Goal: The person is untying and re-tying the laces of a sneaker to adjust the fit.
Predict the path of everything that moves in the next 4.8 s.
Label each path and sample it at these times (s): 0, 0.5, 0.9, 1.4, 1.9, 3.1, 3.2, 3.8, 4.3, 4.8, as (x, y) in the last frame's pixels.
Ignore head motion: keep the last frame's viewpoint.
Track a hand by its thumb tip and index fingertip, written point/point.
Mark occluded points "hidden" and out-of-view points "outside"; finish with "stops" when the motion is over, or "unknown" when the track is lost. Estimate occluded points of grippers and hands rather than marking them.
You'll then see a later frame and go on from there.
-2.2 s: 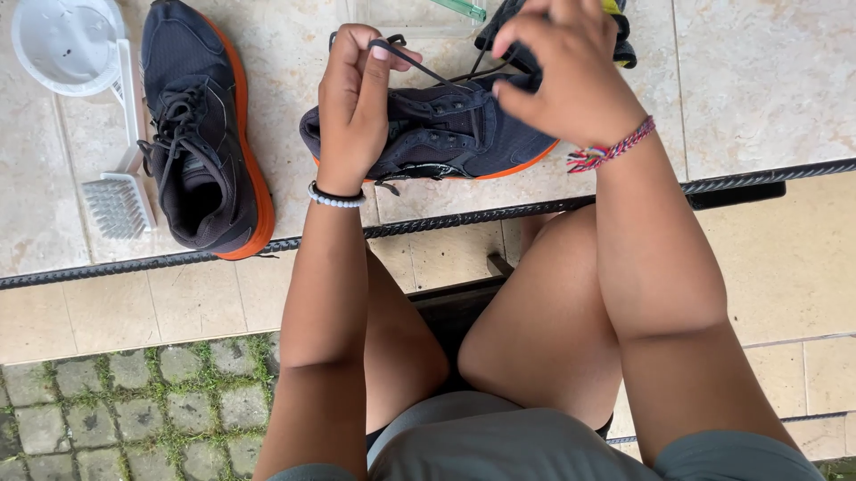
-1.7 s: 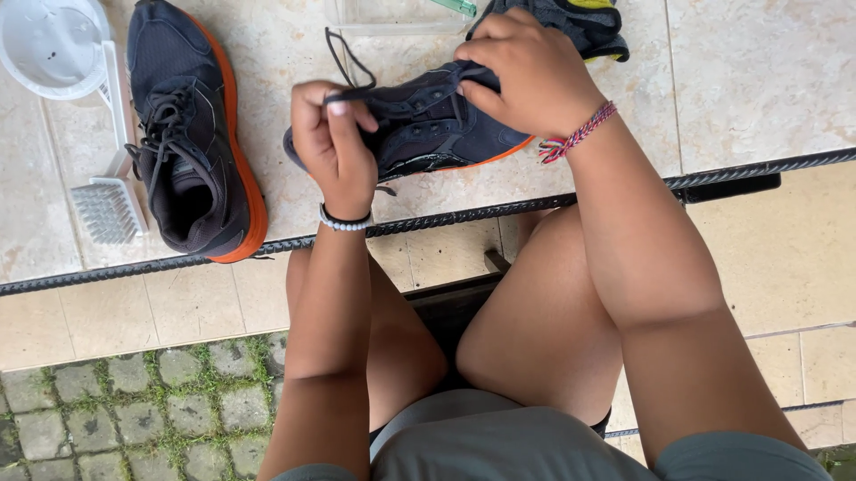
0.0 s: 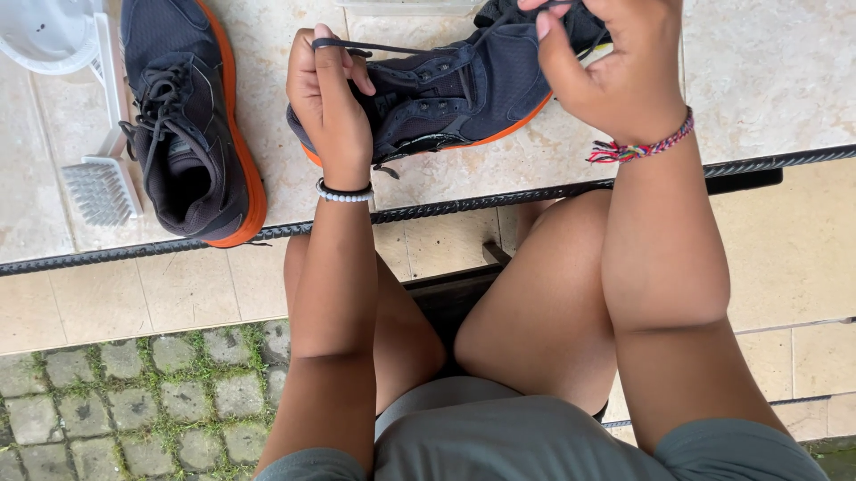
navy sneaker with orange sole: (425, 96) (428, 94) (433, 94) (433, 94) (433, 94) (444, 90) (447, 89) (441, 84) (433, 100) (432, 105)
black shoelace: (435, 51) (452, 48) (464, 48) (507, 41) (487, 48) (543, 25) (527, 32) (507, 62) (452, 73) (449, 77)
left hand: (318, 35)/(344, 71) (324, 33)/(348, 41) (392, 67)/(380, 13) (382, 2)/(351, 8) (476, 15)/(495, 34) (438, 132)/(440, 97) (444, 131)/(442, 91) (454, 125)/(458, 99) (465, 130)/(452, 111) (466, 131)/(446, 118)
right hand: (552, 8)/(533, 13) outside/(591, 19) (542, 17)/(512, 4) (536, 35)/outside (496, 86)/(510, 19) (508, 72)/(507, 44) (509, 90)/(502, 65) (513, 80)/(505, 81) (474, 78)/(459, 83) (487, 88)/(460, 103)

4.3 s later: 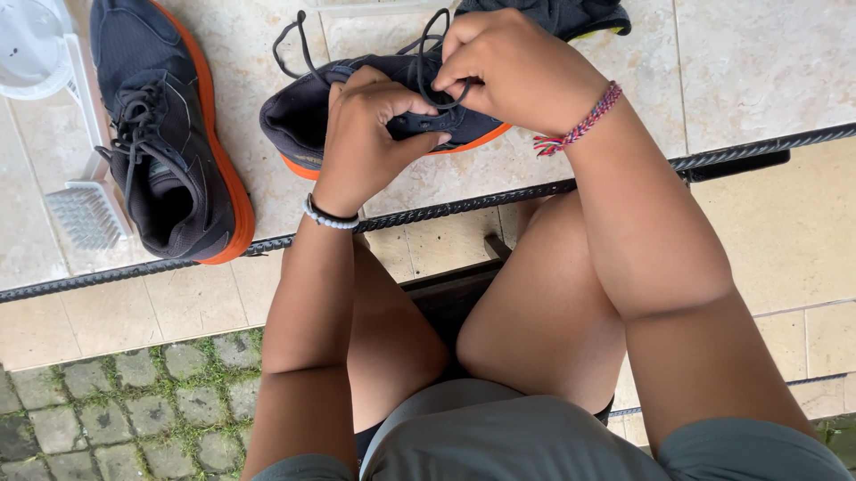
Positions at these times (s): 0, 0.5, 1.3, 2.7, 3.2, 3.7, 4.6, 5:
black shoelace: (431, 80) (428, 84) (440, 75) (456, 46) (484, 86) (488, 111) (533, 139) (574, 81)
left hand: (448, 138)/(432, 120) (448, 140)/(427, 129) (457, 141)/(435, 127) (439, 135)/(444, 124) (435, 129)/(441, 108) (436, 133)/(427, 100) (436, 130)/(432, 94) (384, 96)/(405, 66)
right hand: (454, 83)/(439, 90) (469, 93)/(441, 111) (458, 107)/(448, 116) (455, 126)/(461, 131) (529, 61)/(529, 66) (562, 114)/(543, 141) (518, 163)/(516, 171) outside/(575, 35)

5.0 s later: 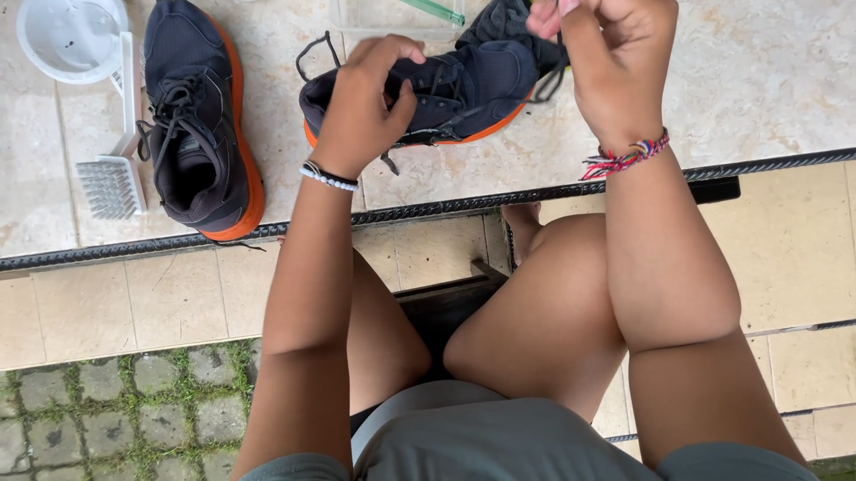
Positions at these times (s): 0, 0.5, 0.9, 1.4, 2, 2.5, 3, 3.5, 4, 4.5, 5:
navy sneaker with orange sole: (428, 99) (431, 102) (426, 113) (423, 109) (430, 114) (441, 120) (482, 77) (475, 77) (443, 95) (430, 109) (427, 114)
black shoelace: (548, 73) (509, 70) (470, 89) (464, 98) (459, 85) (474, 76) (485, 42) (471, 38) (455, 48) (438, 62) (440, 67)
left hand: (400, 88)/(420, 63) (433, 74)/(434, 70) (431, 69)/(434, 78) (443, 89)/(445, 80) (448, 66)/(440, 74) (457, 56)/(443, 77) (469, 7)/(428, 62) (458, 19)/(428, 69) (452, 41)/(426, 74) (426, 73)/(425, 67) (433, 74)/(426, 71)
right hand: (570, 8)/(549, 38) (498, 23)/(486, 39) (489, 35)/(509, 58) (495, 115)/(467, 114) (470, 131)/(472, 130) (473, 56)/(471, 64) (500, 67)/(502, 81) (481, 67)/(491, 89) (452, 76)/(469, 98) (437, 86)/(436, 85) (446, 72)/(447, 95)

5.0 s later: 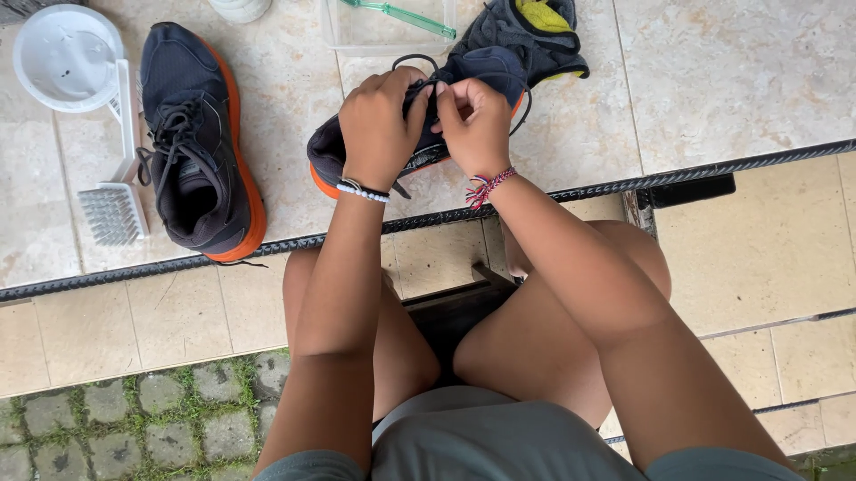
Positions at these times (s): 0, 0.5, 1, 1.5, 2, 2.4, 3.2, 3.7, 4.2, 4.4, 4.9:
navy sneaker with orange sole: (423, 127) (416, 121) (501, 89) (502, 80) (450, 99) (440, 97) (438, 105) (436, 103) (431, 107) stops
black shoelace: (433, 80) (431, 86) (463, 88) (463, 80) (442, 70) (438, 102) (462, 112) (457, 108) (453, 111) (455, 111) (457, 118)
left hand: (427, 88)/(420, 85) (408, 72)/(415, 83) (433, 64)/(451, 89) (437, 74)/(439, 105) (435, 84)/(436, 81) (424, 94)/(426, 98) (402, 74)/(404, 97) (437, 125)/(420, 106) (433, 139)/(411, 99) (440, 143)/(406, 104) (433, 130)/(418, 107)
right hand: (440, 85)/(441, 107) (430, 124)/(426, 108) (470, 129)/(500, 131) (466, 127)/(522, 134) (449, 88)/(486, 89) (439, 98)/(448, 99) (472, 99)/(457, 93) (466, 87)/(459, 88) (447, 84)/(446, 86) (450, 91)/(447, 88) (454, 90)/(449, 93)

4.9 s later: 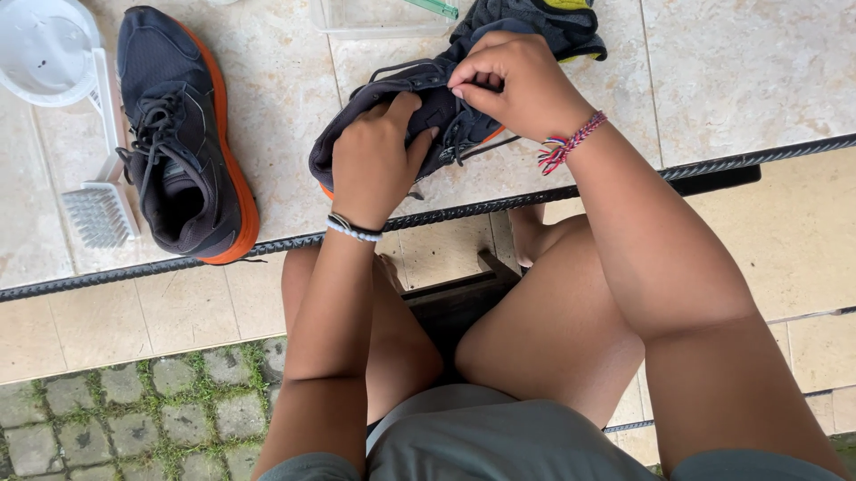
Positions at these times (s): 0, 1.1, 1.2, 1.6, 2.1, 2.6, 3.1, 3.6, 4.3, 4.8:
navy sneaker with orange sole: (431, 110) (426, 124) (427, 124) (429, 124) (428, 127) (430, 127) (430, 125) (429, 126) (429, 128) (432, 133)
black shoelace: (457, 118) (463, 121) (461, 122) (463, 122) (467, 140) stops
left hand: (432, 131)/(415, 106) (419, 98)/(441, 112) (416, 87)/(376, 133) (418, 96)/(374, 135) (422, 102)/(376, 136) stops
right hand: (455, 87)/(449, 90) (456, 74)/(442, 79) (451, 80)/(438, 83) (453, 76)/(439, 82) (432, 87)/(427, 93) (453, 86)/(442, 94) (454, 84)/(443, 92) (454, 91)/(445, 98) (450, 93)/(440, 102) (457, 97)/(450, 107)

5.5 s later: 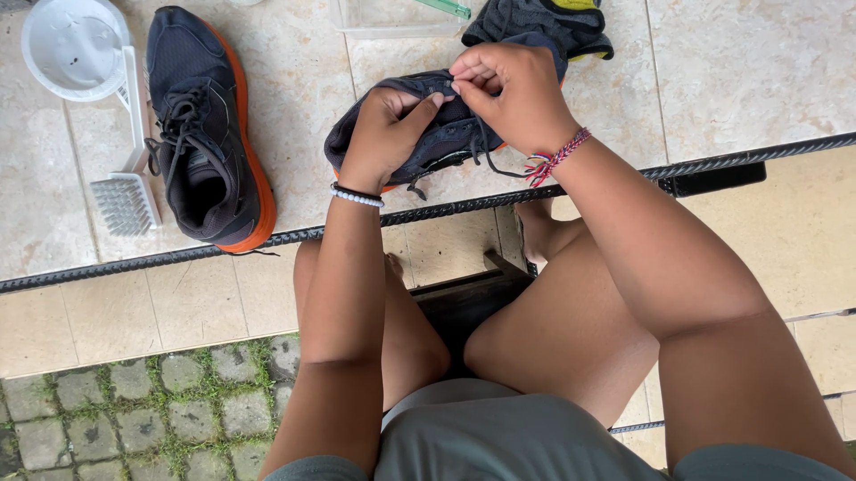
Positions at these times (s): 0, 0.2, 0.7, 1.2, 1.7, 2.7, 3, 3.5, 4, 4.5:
black shoelace: (479, 128) (480, 137) (451, 75) (455, 96) (460, 85) (477, 89) (465, 92) (444, 82) (446, 85) (458, 81)
left hand: (441, 94)/(398, 125) (444, 96)/(397, 126) (446, 98)/(399, 127) (440, 99)/(399, 128) (437, 98)/(398, 129) (444, 108)/(426, 125) (446, 116)/(435, 124) (448, 115)/(451, 110) (457, 121)/(453, 120) (475, 116)/(455, 122)
right hand: (455, 84)/(451, 77) (447, 90)/(442, 80) (462, 17)/(442, 38) (450, 86)/(466, 111) (457, 115)/(474, 73) (519, 89)/(510, 73) (438, 50)/(454, 65) (476, 16)/(463, 37) (479, 13)/(464, 31) outside/(563, 34)

